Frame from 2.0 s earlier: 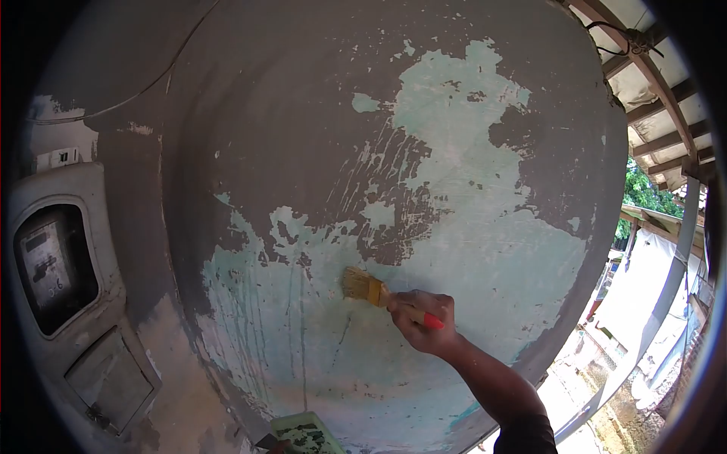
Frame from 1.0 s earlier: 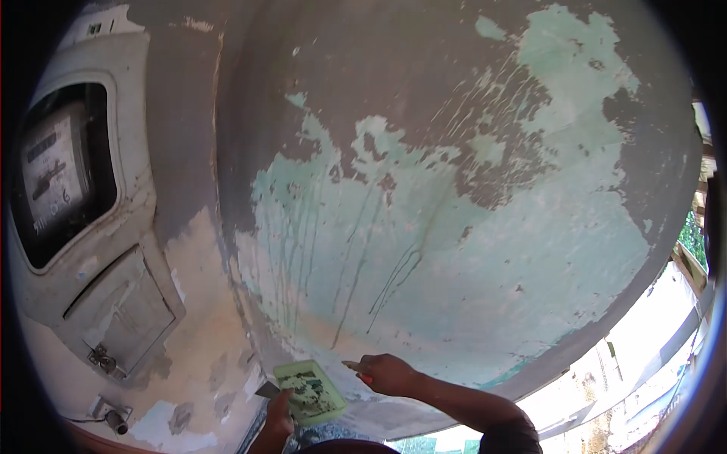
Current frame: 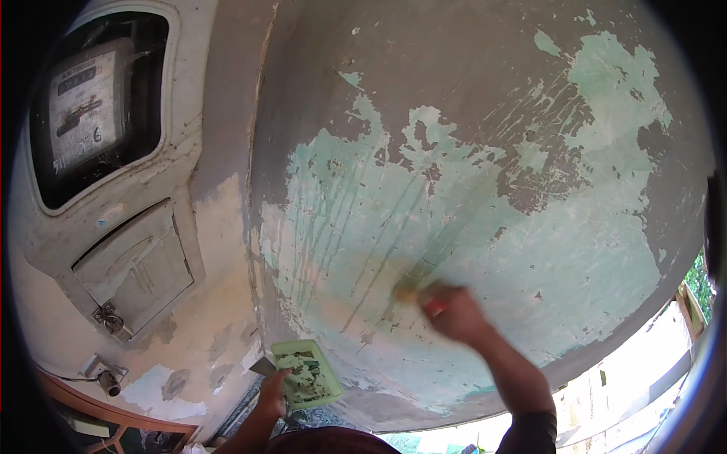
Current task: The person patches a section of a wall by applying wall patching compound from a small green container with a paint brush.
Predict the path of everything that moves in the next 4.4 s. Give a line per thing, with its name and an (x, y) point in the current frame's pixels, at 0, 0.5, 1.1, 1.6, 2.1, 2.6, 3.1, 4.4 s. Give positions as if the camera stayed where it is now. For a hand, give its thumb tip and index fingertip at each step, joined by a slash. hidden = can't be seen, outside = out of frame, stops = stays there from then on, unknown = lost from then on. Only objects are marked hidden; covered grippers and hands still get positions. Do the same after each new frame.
paint brush with red-tipped handle: (420, 300) (347, 355) (382, 270) (422, 318) (604, 160) (623, 53) (614, 67) (665, 201)
small green plastic container: (306, 373) (296, 373) (300, 376) (299, 371) (318, 372) (318, 377) (324, 358) (348, 346)
metal scraper with wooden handle: (264, 368) (255, 370) (258, 369) (257, 365) (276, 364) (275, 373) (285, 364) hidden
left hand: (287, 369)/(293, 367) (277, 371)/(283, 369) (282, 373)/(289, 372) (281, 368)/(286, 366) (300, 368)/(306, 366) (306, 391)/(305, 374) (318, 356)/(321, 347) (340, 337)/(343, 332)
right hand: (427, 306)/(421, 300) (350, 357)/(346, 352) (384, 288)/(384, 285) (427, 331)/(427, 335) (602, 175)/(603, 168) (631, 62)/(626, 59) (626, 86)/(623, 83) (668, 213)/(663, 215)

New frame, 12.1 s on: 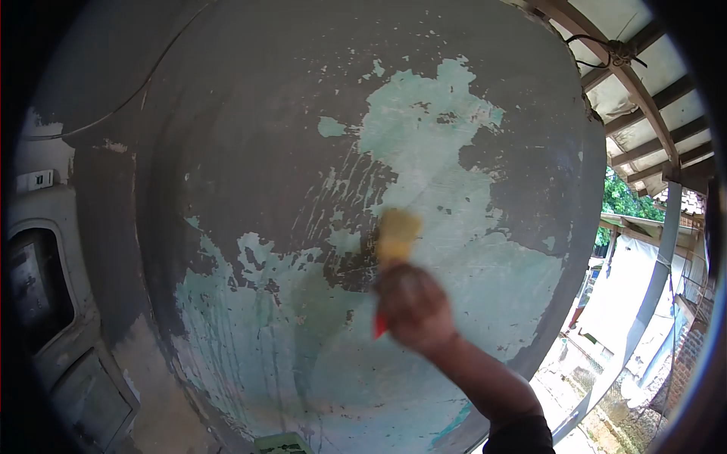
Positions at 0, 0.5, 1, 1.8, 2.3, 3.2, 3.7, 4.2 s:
paint brush with red-tipped handle: (392, 261) (315, 339) (285, 355) outside (465, 225) (396, 157) (257, 169) (226, 300)
right hand: (401, 279)/(403, 277) (327, 350)/(315, 342) (304, 368)/(292, 358) outside/(299, 453) (467, 233)/(460, 237) (394, 164)/(389, 167) (266, 140)/(275, 146) (231, 300)/(234, 301)

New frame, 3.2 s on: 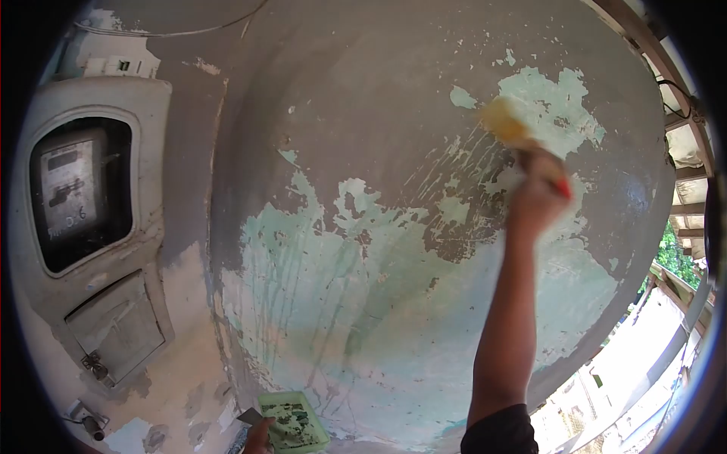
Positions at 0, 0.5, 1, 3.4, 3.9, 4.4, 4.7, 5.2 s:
paint brush with red-tipped handle: (524, 144) (384, 117) (317, 242) hidden hidden hidden hidden hidden
small green plastic container: (292, 422) (279, 422) (283, 420) hidden hidden hidden (69, 65) (100, 35)
metal scraper with wooden handle: (251, 418) (238, 423) (240, 423) hidden hidden hidden (227, 429) (234, 412)
left hand: (270, 415)/(278, 414) (257, 414)/(266, 414) (254, 416)/(263, 415) unknown
right hand: (522, 150)/(515, 151) (402, 91)/(407, 100) (323, 243)/(325, 244) unknown

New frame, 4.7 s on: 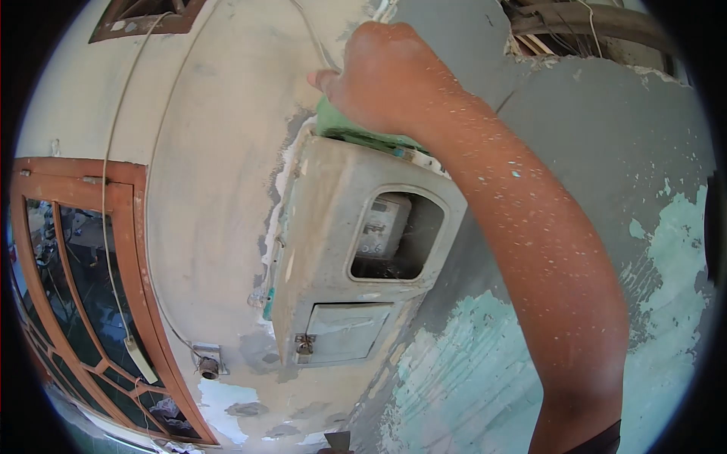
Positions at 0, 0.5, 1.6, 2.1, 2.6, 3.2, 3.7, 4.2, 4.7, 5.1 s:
small green plastic container: (361, 128) (396, 122) stops
metal scraper with wooden handle: (338, 442) (365, 432) (581, 412) (596, 399) (609, 383) (604, 392) (599, 389) (604, 379) (604, 374) (597, 375)
left hand: (349, 450)/(353, 453) (373, 443)/(379, 449) (572, 421)/(589, 403) (587, 406)/(601, 389) (600, 393)/(613, 376) (599, 396)/(611, 380) (596, 392)/(609, 374) (602, 380)/(616, 363) (600, 375)/(617, 355) (594, 374)/(609, 355)
right hand: (327, 77)/(366, 68) (451, 392)/(464, 376) (577, 433)/(579, 411) (591, 417)/(588, 402) (603, 406)/(601, 389) (598, 412)/(597, 393) (594, 408)/(593, 389) (601, 396)/(599, 379) (599, 393)/(599, 374) (590, 394)/(589, 376)

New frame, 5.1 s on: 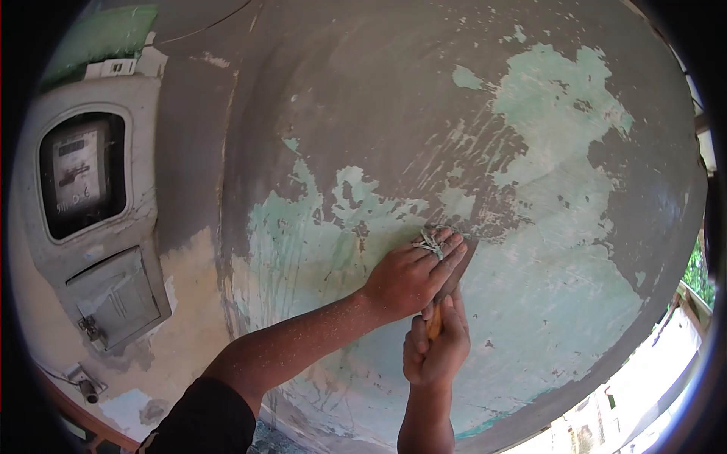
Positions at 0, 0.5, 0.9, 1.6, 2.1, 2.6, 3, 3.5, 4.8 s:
metal scraper with wooden handle: (449, 278) (436, 288) (442, 272) (444, 244) (429, 229) (433, 189) (427, 200) (435, 179) (432, 164)
left hand: (444, 277)/(460, 249) (430, 291)/(445, 266) (434, 283)/(450, 254) (433, 248)/(451, 221) (419, 230)/(439, 200) (418, 194)/(440, 164) (413, 222)/(438, 194) (421, 195)/(445, 165) (418, 180)/(442, 142)
right hand: (447, 305)/(439, 278) (438, 312)/(427, 287) (440, 304)/(432, 276) (446, 273)/(435, 246) (434, 247)/(423, 220) (432, 216)/(418, 201) (430, 229)/(420, 205) (441, 202)/(432, 170) (437, 188)/(422, 163)

